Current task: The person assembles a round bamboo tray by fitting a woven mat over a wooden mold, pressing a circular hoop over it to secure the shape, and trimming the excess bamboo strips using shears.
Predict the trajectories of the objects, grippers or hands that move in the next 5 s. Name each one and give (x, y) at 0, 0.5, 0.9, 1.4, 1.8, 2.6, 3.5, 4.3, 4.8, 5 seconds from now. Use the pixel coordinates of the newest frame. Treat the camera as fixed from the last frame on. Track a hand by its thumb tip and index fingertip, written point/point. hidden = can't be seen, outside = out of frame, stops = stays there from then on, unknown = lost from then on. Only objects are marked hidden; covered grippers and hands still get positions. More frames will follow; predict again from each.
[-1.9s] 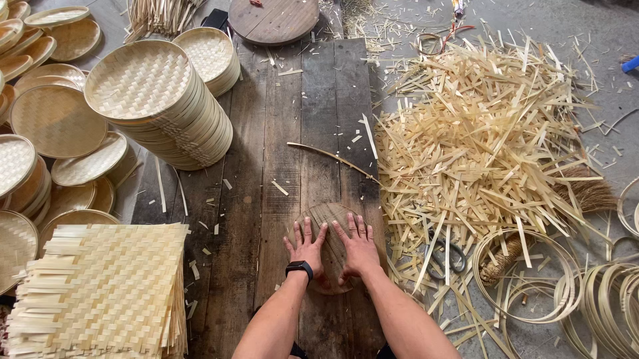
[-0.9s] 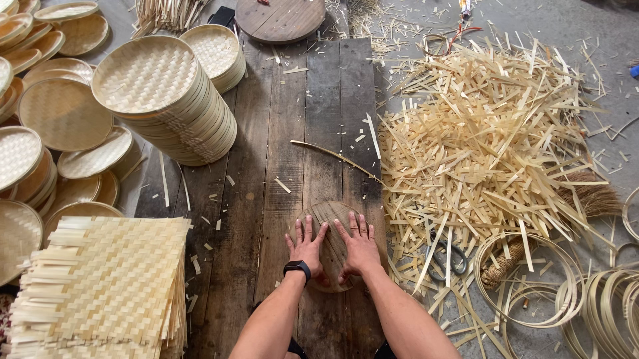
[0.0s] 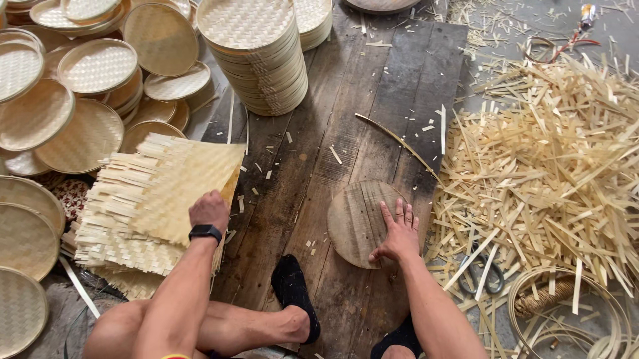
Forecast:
woven bamboo mat: (180, 189) (403, 219) (386, 210) (393, 207) (382, 211) (389, 215) stops
thin bamboo hoop: (571, 322) (571, 322) (571, 322) (571, 322) (574, 329) outside (455, 240) (460, 323) (432, 258) (442, 227)
left hand: (221, 197)/(217, 201) (364, 276)/(374, 262) (343, 209)/(323, 196) (346, 207)/(338, 206) (341, 205)/(333, 203) (401, 190)/(380, 164) (416, 200)/(432, 201) (435, 201)/(417, 240) (399, 186)/(408, 207) (387, 178)/(396, 193)
right hand: (372, 262)/(384, 201) (448, 224)/(430, 226) (412, 231)/(423, 236) (431, 229)/(433, 231) (517, 332)/(531, 331) outside (558, 223)/(582, 220) (437, 243)/(444, 230) (510, 219)/(493, 219) (528, 228)/(504, 226)

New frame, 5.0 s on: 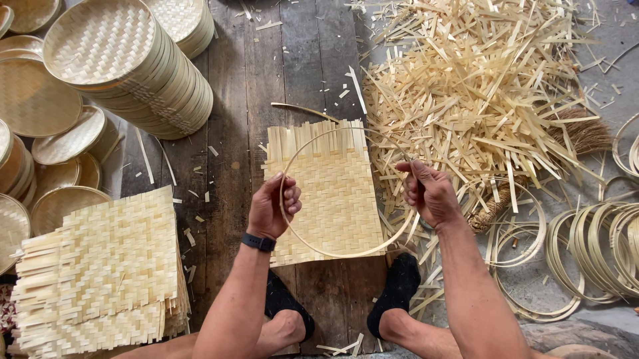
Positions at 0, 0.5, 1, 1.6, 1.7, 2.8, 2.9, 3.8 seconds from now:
thin bamboo hoop: (348, 191) (348, 225) (333, 160) (331, 171) (331, 154) (319, 189) stops
left hand: (277, 171)/(293, 181) (294, 171)/(290, 190) (326, 196)/(334, 187) (343, 196)/(346, 191) (315, 178)/(315, 172) (278, 202)/(273, 190) stops
right hand: (416, 162)/(399, 168) (390, 175)/(379, 188) (383, 164)/(373, 153) (351, 163)/(343, 173) (371, 152)/(362, 167) (362, 190)/(367, 186) stops

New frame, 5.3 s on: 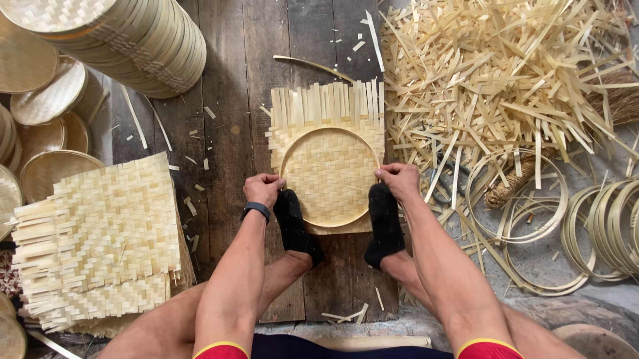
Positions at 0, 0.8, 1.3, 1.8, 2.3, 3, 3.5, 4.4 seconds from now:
woven bamboo mat: (329, 162) (336, 167) (333, 162) (331, 166) (328, 173) (328, 171) (328, 181) (322, 166)
thin bamboo hoop: (330, 177) (334, 179) (331, 172) (332, 175) (328, 176) (329, 175) (331, 185) (322, 166)
left hand: (282, 181)/(277, 178) (327, 127)/(326, 126) (325, 122)/(322, 123) (328, 122)/(324, 124) (323, 125)/(314, 140) (304, 109)/(304, 114) (282, 148)/(289, 157) (242, 164)/(243, 172)
right hand: (377, 172)/(382, 168) (326, 211)/(311, 184) (305, 219)/(304, 184) (328, 146)/(331, 131) (351, 117)/(350, 124) (314, 99)/(311, 104) (291, 132)/(305, 139) (469, 166)/(474, 161)

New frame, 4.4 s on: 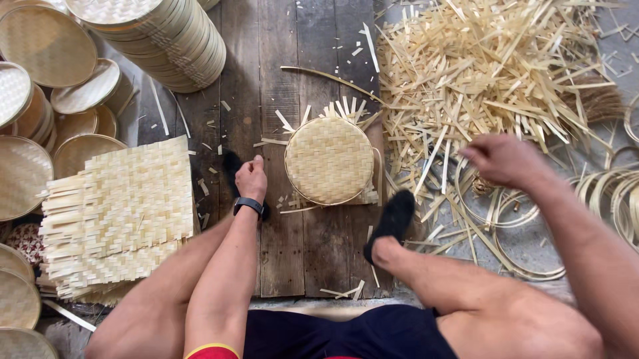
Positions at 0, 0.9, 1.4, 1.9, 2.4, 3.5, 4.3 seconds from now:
round wooden mold: hidden (351, 166) (354, 171) (363, 160) (360, 168) (356, 169) (355, 169)
woven bamboo mat: (329, 161) (351, 176) (352, 178) (357, 167) (354, 175) (349, 174) (348, 174)
thin bamboo hoop: (329, 161) (350, 173) hidden hidden hidden hidden hidden
metal shears: (437, 176) (437, 176) (437, 176) (437, 176) (437, 176) (426, 205) (403, 176)
left hand: (258, 156)/(258, 164) (291, 155)/(306, 160) (379, 184)/(341, 144) (379, 184)/(363, 129) (371, 194)/(368, 142) (378, 179)/(350, 141) (377, 186)/(354, 143)
right hand: (460, 154)/(465, 151) (410, 151)/(401, 154) (396, 183)/(399, 188) (458, 161)/(459, 162) (475, 206)/(488, 202) (424, 217)/(431, 219) (402, 179)/(420, 178)

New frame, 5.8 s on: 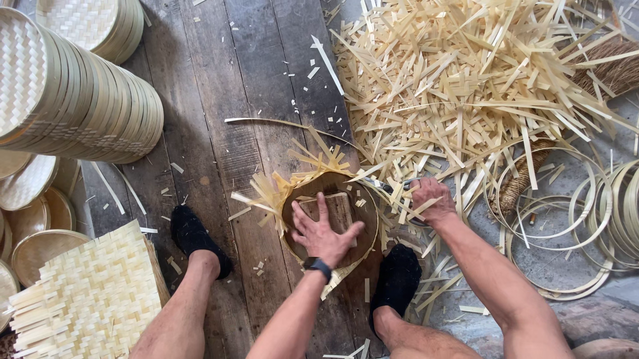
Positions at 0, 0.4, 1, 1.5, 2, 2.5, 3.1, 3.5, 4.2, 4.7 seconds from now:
round wooden mold: (329, 219) (331, 223) (329, 225) (329, 223) (326, 222) (322, 224) (324, 223) (326, 224) (324, 226) (322, 230)
thin bamboo hoop: (330, 220) (331, 224) (330, 227) (329, 224) (326, 223) (322, 225) (324, 224) (326, 225) (324, 227) (322, 231)
metal shears: (397, 193) (400, 189) (386, 196) (387, 202) (383, 199) (388, 201) (389, 196) (381, 189) (376, 195) (377, 195)
left hand: (361, 229)/(321, 189) (353, 242)/(335, 191) (342, 255)/(348, 202) (358, 228)/(325, 193) (349, 244)/(337, 197) (336, 256)/(350, 211) (353, 239)/(333, 193) (348, 251)/(348, 200) (343, 253)/(354, 217) (340, 259)/(355, 229)
right hand: (412, 186)/(418, 191) (415, 191)/(422, 195) (395, 190)/(403, 184) (396, 184)/(400, 185) (385, 186)/(395, 184) (394, 190)/(404, 195) (405, 190)/(409, 191) (408, 186)/(413, 191) (380, 190)/(385, 182) (395, 195)/(395, 182)

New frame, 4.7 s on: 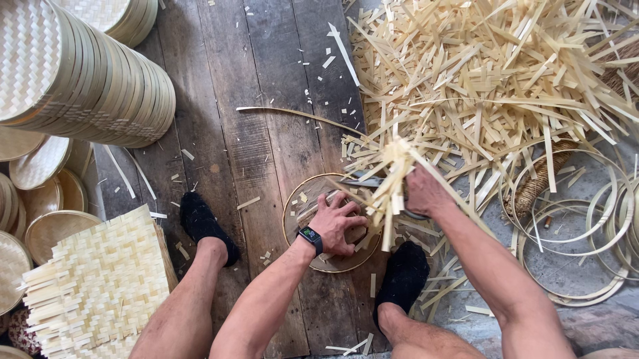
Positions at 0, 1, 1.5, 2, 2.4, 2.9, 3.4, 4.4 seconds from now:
metal shears: (389, 188) (414, 192) (389, 185) (438, 178) stops
short bamboo strip offcut: hidden (366, 192) (373, 191) (379, 190) (378, 186) (436, 165) hidden hidden
left hand: (348, 252)/(365, 222) (361, 215)/(342, 187) (363, 232)/(348, 196) (342, 169)/(332, 169) (348, 173)/(341, 174) (293, 184)/(291, 189) (295, 215)/(290, 214) (316, 246)/(312, 245)
right hand: (407, 189)/(408, 176) (415, 207)/(435, 201) (408, 184)/(418, 186) (392, 205)/(399, 194) (380, 202)/(387, 203) (417, 182)/(416, 182) (385, 222)/(387, 224) (378, 217)/(397, 205)

